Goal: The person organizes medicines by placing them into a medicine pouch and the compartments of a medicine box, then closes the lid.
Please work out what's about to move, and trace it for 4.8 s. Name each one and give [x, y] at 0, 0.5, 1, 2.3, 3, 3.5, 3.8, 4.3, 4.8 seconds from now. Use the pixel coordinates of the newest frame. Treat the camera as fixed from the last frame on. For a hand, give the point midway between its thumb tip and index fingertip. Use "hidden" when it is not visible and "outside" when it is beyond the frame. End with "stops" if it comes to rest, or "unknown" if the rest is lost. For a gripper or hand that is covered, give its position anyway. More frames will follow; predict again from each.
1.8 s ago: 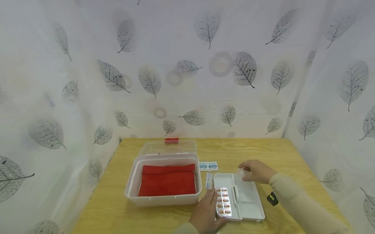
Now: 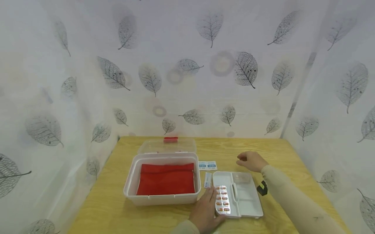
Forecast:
blue and white wipe packets: [207, 166] [207, 166] [207, 166] [206, 165] [209, 163] [223, 160] [228, 167] [225, 180] [223, 183]
left hand: [221, 204] [221, 204] [222, 204] [222, 204] [222, 204] [223, 201] [223, 191] [216, 181] [211, 178]
right hand: [237, 161] [231, 149] [225, 152] [213, 164] [215, 163] [224, 159] [226, 166] [226, 180] [228, 188]

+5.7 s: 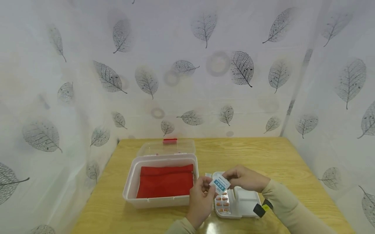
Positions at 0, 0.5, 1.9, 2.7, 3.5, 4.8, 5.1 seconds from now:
blue and white wipe packets: [220, 184] [221, 189] [248, 202] [248, 208] stops
left hand: [214, 185] [216, 186] [220, 202] unknown
right hand: [223, 183] [223, 184] [251, 198] [251, 203] [244, 181] [214, 161] [211, 167]

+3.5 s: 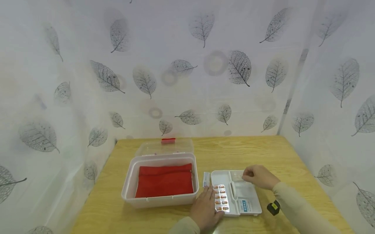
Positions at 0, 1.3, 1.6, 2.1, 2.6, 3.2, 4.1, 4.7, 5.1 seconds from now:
wrapped adhesive bandage: [206, 179] [206, 179] [206, 179] [206, 179] [205, 183] [205, 170] [245, 179] [245, 191] [245, 192]
right hand: [243, 179] [212, 160] [209, 166] [206, 174] [206, 176] [209, 165] [251, 176] [250, 187] [250, 190]

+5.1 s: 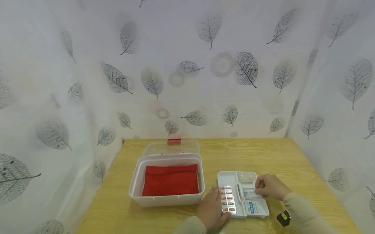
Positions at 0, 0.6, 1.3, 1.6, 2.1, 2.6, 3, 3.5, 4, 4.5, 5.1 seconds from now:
small clear plastic case: [247, 178] [247, 178] [247, 178] [247, 178] [246, 177] [248, 167] [243, 159] [223, 152] [195, 151] [174, 154] [168, 158]
blue and white wipe packets: [253, 207] [253, 207] [253, 207] [253, 207] [252, 206] [255, 198] [249, 189] [227, 181] [195, 179] [172, 182] [165, 185]
wrapped adhesive bandage: [251, 194] [251, 194] [252, 194] [252, 194] [251, 192] [253, 184] [248, 175] [226, 168] [197, 166] [174, 168] [168, 172]
white compartment tray: [242, 194] [242, 194] [242, 194] [242, 194] [242, 192] [244, 183] [238, 174] [216, 167] [185, 165] [160, 169] [155, 170]
right hand: [256, 192] [258, 193] [259, 186] [258, 187] [258, 186] [259, 176] [254, 166] [233, 159] [202, 161] [179, 173] [172, 176]

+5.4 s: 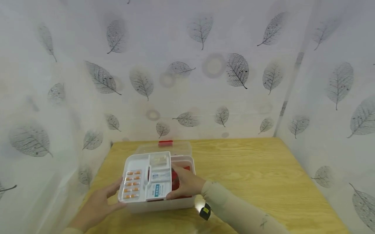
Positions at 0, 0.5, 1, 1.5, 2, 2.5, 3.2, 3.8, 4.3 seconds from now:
small clear plastic case: [159, 161] [161, 160] [157, 161] [158, 163] [158, 164] [158, 165] [163, 164] [190, 167] [202, 167]
blue and white wipe packets: [158, 190] [160, 189] [155, 191] [155, 193] [156, 193] [156, 193] [161, 193] [190, 195] [205, 197]
wrapped adhesive bandage: [160, 175] [162, 174] [158, 177] [158, 179] [158, 179] [159, 180] [164, 180] [191, 182] [205, 184]
white compartment tray: [146, 176] [148, 175] [144, 177] [145, 179] [145, 180] [146, 180] [152, 180] [180, 181] [194, 183]
plastic medicine box with clear lid: [159, 185] [159, 185] [159, 185] [159, 185] [159, 185] [159, 185] [166, 185] [194, 185] [208, 186]
left hand: [126, 190] [127, 189] [124, 191] [125, 193] [126, 193] [124, 187] [128, 184] [157, 186] [171, 189]
right hand: [165, 180] [166, 180] [162, 183] [162, 183] [161, 184] [171, 175] [195, 166] [223, 168] [237, 169]

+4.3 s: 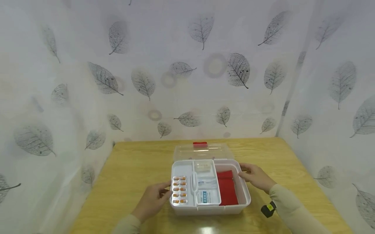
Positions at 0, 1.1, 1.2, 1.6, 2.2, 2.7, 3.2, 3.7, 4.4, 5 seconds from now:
left hand: [172, 189] [170, 160] [172, 160] [175, 160] [175, 159] [173, 156] [173, 153] [172, 150] [170, 148] [172, 160]
right hand: [238, 169] [232, 161] [231, 161] [231, 161] [232, 158] [232, 153] [232, 151] [233, 149] [242, 140] [247, 153]

